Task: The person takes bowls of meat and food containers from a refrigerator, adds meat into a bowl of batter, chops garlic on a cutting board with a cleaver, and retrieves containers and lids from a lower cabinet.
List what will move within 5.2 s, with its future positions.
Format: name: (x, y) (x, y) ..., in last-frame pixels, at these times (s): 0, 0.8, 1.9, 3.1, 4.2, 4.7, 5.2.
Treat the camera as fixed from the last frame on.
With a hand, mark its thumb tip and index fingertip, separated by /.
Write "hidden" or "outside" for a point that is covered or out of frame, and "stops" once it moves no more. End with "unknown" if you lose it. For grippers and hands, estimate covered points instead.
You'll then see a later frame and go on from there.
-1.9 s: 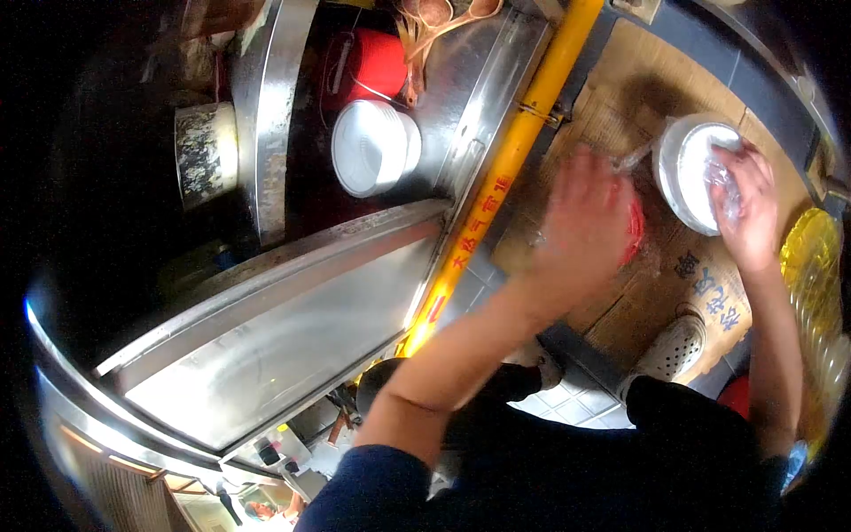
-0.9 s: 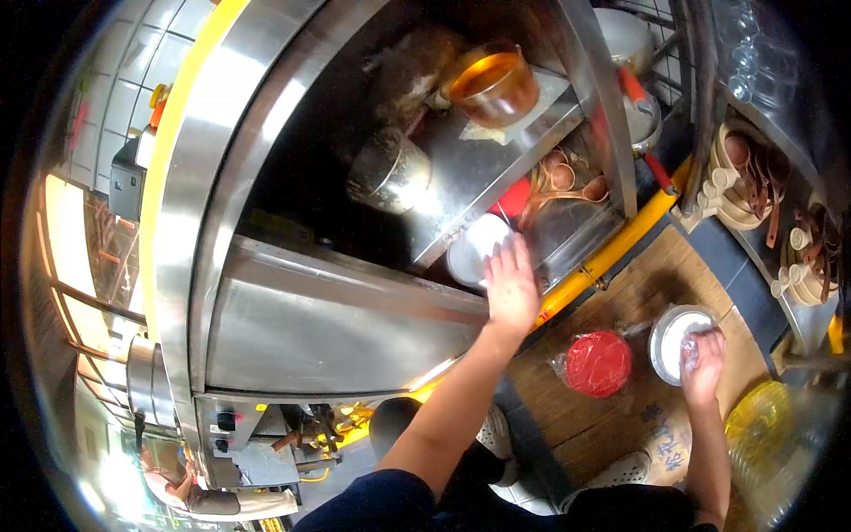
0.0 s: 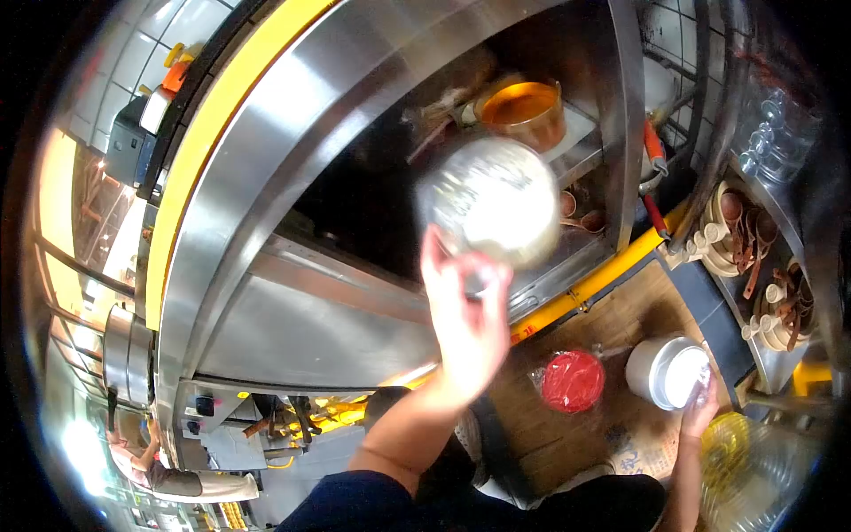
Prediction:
plastic-wrapped stack of white bowls: (668, 372) (456, 186) hidden (321, 175) stops
stack of white plastic bowls: (491, 264) (491, 264) (491, 264) (543, 298) (399, 201) stops
clear tub of white powder: (489, 203) (532, 388) hidden (538, 398) (537, 405) (525, 403) (525, 395)
left hand: (498, 271)/(484, 265) (507, 429)/(501, 415) (498, 411)/(499, 390) (512, 425)/(513, 410) (513, 427)/(517, 410) (512, 423)/(514, 405) (509, 421)/(508, 403)
right hand: (702, 383)/(711, 367) (573, 133)/(564, 132) (355, 208)/(361, 198) (572, 283)/(580, 275) (539, 255)/(542, 252) (512, 217)/(517, 215) (514, 198)/(519, 198)

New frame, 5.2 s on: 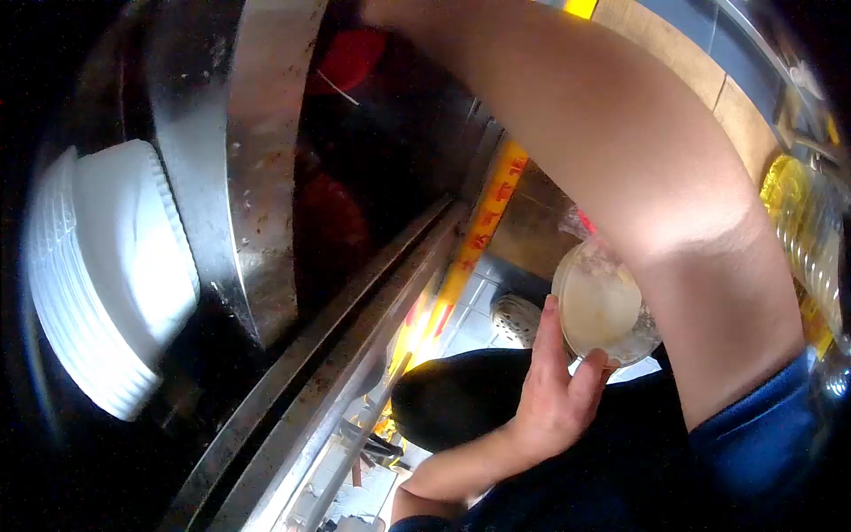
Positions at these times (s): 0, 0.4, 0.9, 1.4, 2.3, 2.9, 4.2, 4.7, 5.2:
clear tub of white powder: (605, 303) (600, 308) (590, 331) (616, 314) (665, 354) (662, 357) (613, 277) (626, 161) (97, 188)
stack of red lids: (346, 60) (361, 59) hidden hidden hidden hidden (87, 102) stops
plastic-wrapped red lids: (582, 221) (582, 221) (582, 221) (582, 221) (582, 221) (582, 221) (645, 206) (706, 198) (717, 196)
left hand: (609, 365)/(594, 344) (604, 364)/(590, 332) (599, 377)/(579, 343) (601, 370)/(586, 335) (639, 406)/(645, 395) (631, 409)/(638, 380) (613, 361)/(613, 362) (672, 513)/outside unknown
right hand: (331, 10)/(341, 5) (332, 15)/(338, 7) (340, 35)/(339, 24) (326, 58)/(316, 45) unknown

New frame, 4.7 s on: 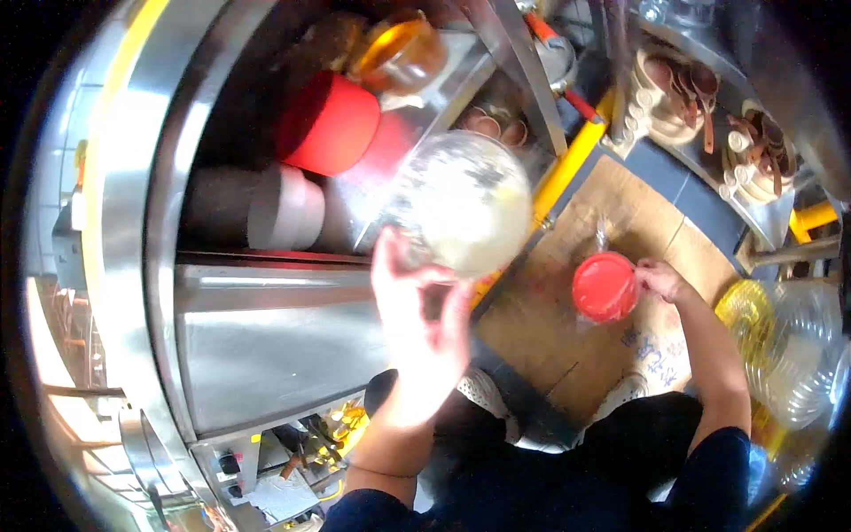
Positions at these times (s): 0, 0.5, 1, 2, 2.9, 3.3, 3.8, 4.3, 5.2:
clear tub of white powder: (459, 203) (357, 166) (349, 174) (344, 184) (296, 100) (289, 105) stops
plastic-wrapped red lids: (605, 287) (616, 287) (617, 289) (614, 286) (605, 284) (598, 284) (596, 282) (494, 211) (443, 174)
left hand: (461, 284)/(444, 275) (364, 201)/(343, 205) (356, 208)/(336, 214) (355, 223)/(345, 213) (298, 109)/(277, 114) (604, 313)/(573, 264) (582, 302)/(562, 277) (468, 236)/(469, 210) (417, 154)/(413, 163)
right hand: (634, 273)/(634, 280) (634, 284)/(638, 272) (637, 291)/(642, 287) (645, 301)/(642, 294) (645, 273)/(637, 272) (625, 270)/(617, 267) (556, 322)/(560, 320) (570, 323)/(576, 306) (662, 437)/(678, 418)

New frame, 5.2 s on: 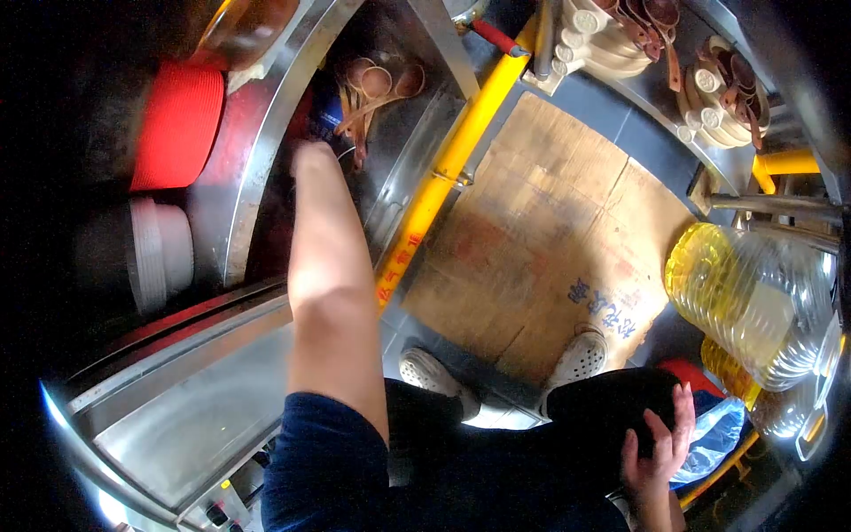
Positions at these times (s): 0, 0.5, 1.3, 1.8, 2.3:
plastic-wrapped red lids: (316, 153) (295, 138) (295, 138) hidden hidden
steel sliding cabinet door: (199, 406) (199, 406) (209, 402) (179, 291) (171, 136)
bunch of wooden spoons: (372, 90) (378, 83) (354, 92) (354, 92) hidden
left hand: (301, 127)/(299, 138) (380, 116)/(355, 105) (360, 286)/(315, 284) (435, 151)/(369, 152) (500, 76)/(442, 62)
right hand: (635, 434)/(652, 414) (636, 431)/(651, 413) (628, 434)/(638, 418) (634, 443)/(643, 431) (621, 476)/(638, 452)

